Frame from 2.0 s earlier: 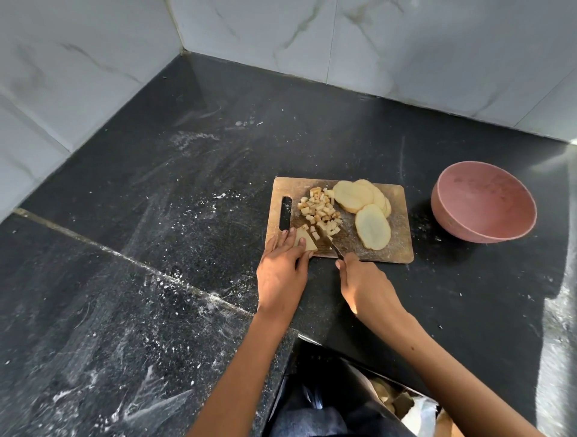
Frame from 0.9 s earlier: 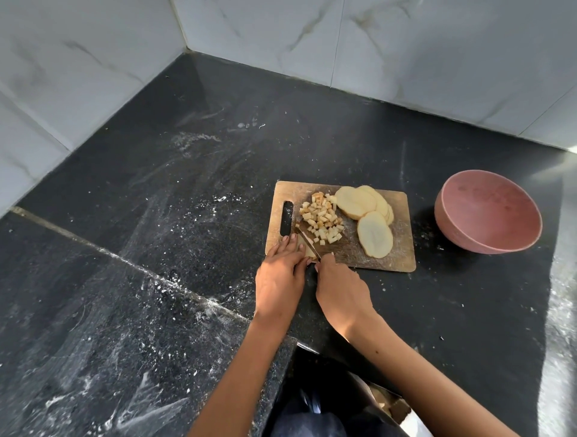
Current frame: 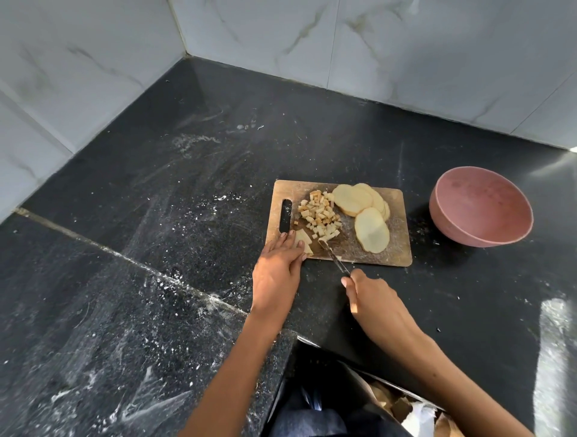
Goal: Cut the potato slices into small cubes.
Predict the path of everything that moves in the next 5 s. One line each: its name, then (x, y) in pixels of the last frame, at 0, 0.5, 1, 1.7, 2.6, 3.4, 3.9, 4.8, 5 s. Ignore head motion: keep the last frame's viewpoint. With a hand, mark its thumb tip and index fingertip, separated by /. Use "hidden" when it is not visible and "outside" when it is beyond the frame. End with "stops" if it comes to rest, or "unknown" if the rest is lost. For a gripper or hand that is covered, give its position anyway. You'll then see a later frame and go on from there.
small knife with yellow handle: (339, 263) (314, 249) (317, 259) (320, 261) (307, 245) (325, 258) (304, 248) (317, 256) (306, 253)
left hand: (300, 254)/(300, 242) (295, 257)/(295, 246) (295, 257)/(296, 249) (297, 256)/(296, 247) (293, 255)/(296, 245) (296, 254)/(295, 244) (291, 255)/(294, 246) (292, 254)/(293, 245) (291, 254)/(290, 249)
right hand: (343, 275)/(350, 288) (317, 259)/(324, 271) (321, 272)/(328, 281) (320, 267)/(328, 279) (315, 262)/(316, 264) (327, 268)/(335, 277) (311, 261)/(314, 263) (322, 266)/(330, 280) (311, 262)/(316, 271)

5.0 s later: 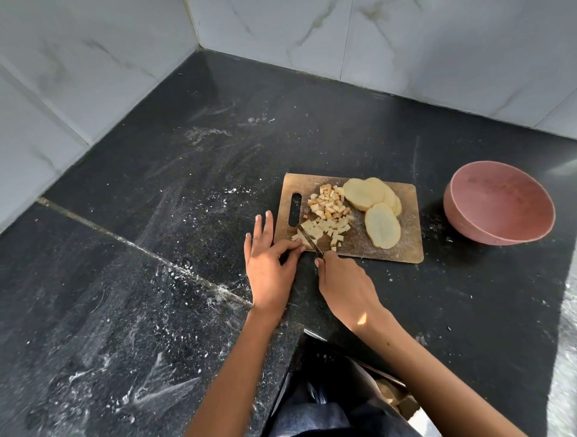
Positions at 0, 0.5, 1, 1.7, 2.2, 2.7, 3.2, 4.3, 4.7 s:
small knife with yellow handle: (315, 247) (317, 251) (329, 270) (307, 250) (315, 257) (331, 253) (365, 232) (355, 203) (351, 187)
pile of diced potato cubes: (328, 214) (328, 214) (328, 214) (328, 214) (328, 214) (328, 214) (332, 211) (333, 204) (328, 195)
left hand: (300, 248)/(298, 243) (300, 249)/(297, 253) (301, 246)/(297, 249) (291, 240)/(290, 235) (289, 240)/(287, 238) (298, 237)/(295, 213) (309, 231)/(309, 216) (315, 237)/(318, 213) (320, 224)/(322, 210)
right hand: (319, 256)/(324, 266) (325, 267)/(328, 273) (339, 285)/(347, 296) (313, 259)/(319, 269) (324, 270)/(331, 279) (341, 262)/(348, 270) (363, 239)/(369, 250) (329, 243)/(350, 232) (334, 219)/(348, 212)

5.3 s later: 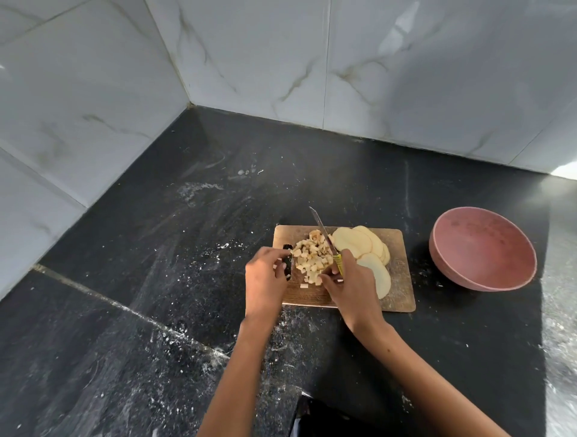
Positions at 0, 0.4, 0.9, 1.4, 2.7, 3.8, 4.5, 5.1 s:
small knife with yellow handle: (329, 242) (334, 238) (333, 240) (333, 243) (369, 247) (432, 277) (422, 298) (418, 299)
large oval potato slice: (376, 275) (376, 275) (376, 275) (376, 275) (376, 275) (375, 280) (368, 294) (370, 288)
pile of diced potato cubes: (313, 257) (314, 256) (315, 256) (314, 257) (328, 262) (323, 258) stops
left hand: (278, 265)/(287, 249) (281, 247)/(293, 238) (291, 252)/(294, 247) (282, 249)/(290, 248) (335, 245)/(325, 244) (375, 276)/(372, 259) (387, 324)/(374, 301) (390, 309)/(370, 286)
right hand: (320, 273)/(334, 269) (322, 271)/(336, 263) (321, 271)/(333, 260) (323, 273)/(334, 261) (372, 260)/(375, 283) (432, 286)/(429, 306) (419, 298)/(422, 319) (421, 307)/(427, 324)

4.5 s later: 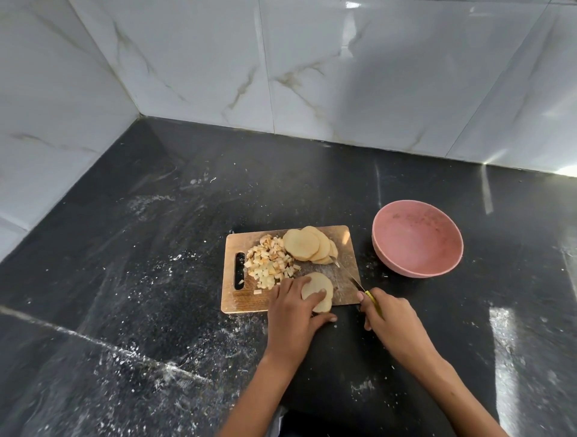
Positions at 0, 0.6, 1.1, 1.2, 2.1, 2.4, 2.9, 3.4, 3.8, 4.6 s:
small knife with yellow handle: (363, 290) (361, 291) (351, 289) (351, 289) (363, 311) (359, 305) (346, 293) (349, 303) (361, 313) (339, 291)
left hand: (335, 319)/(323, 298) (338, 303)/(321, 283) (339, 306)/(317, 284) (338, 306)/(318, 283) (335, 310)/(317, 288) (334, 311)/(318, 291) (331, 308)/(317, 289) (329, 306)/(317, 285) stops
right hand: (360, 290)/(366, 310) (362, 299)/(370, 314) (356, 300)/(361, 301) (359, 304)/(360, 300) (371, 326)/(381, 336) (367, 323)/(379, 337) (350, 302)/(358, 310) (360, 321)/(362, 321) (365, 326)/(375, 340) (348, 303)/(351, 301)

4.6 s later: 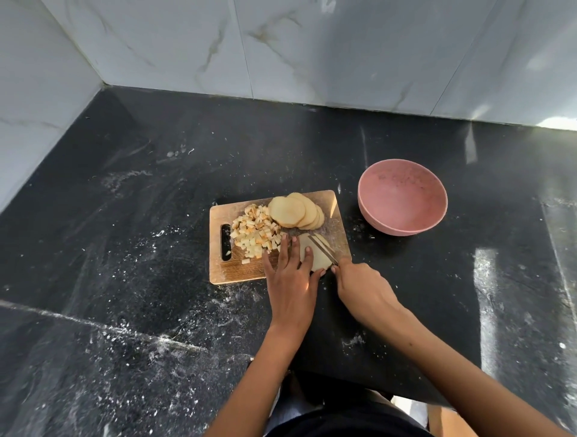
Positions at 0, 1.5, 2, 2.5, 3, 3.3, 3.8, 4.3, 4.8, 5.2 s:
small knife with yellow handle: (327, 254) (353, 280) (319, 251) (346, 284) (355, 277) (323, 256) (327, 264) (354, 290) (319, 257) (319, 262)
right hand: (336, 264)/(340, 264) (362, 295)/(374, 308) (328, 264)/(333, 264) (355, 299)/(364, 307) (359, 291)/(373, 311) (329, 263)/(338, 267) (339, 281)/(342, 276) (362, 304)/(377, 324) (328, 267)/(332, 271) (331, 278)/(333, 273)

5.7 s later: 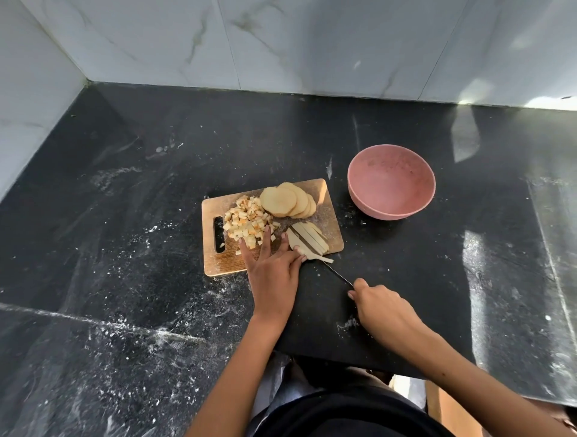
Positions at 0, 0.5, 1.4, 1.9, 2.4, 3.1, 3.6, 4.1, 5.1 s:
small knife with yellow handle: (340, 276) (326, 242) (311, 210) (308, 243) (316, 253) (328, 269) (329, 270) (317, 259) (332, 264)
right hand: (348, 287)/(360, 296) (324, 258)/(330, 249) (312, 222)/(319, 229) (315, 253)/(324, 256) (330, 273)/(338, 276) (339, 285)/(351, 295) (339, 287)/(352, 298) (327, 275)/(338, 283) (341, 278)/(355, 290)

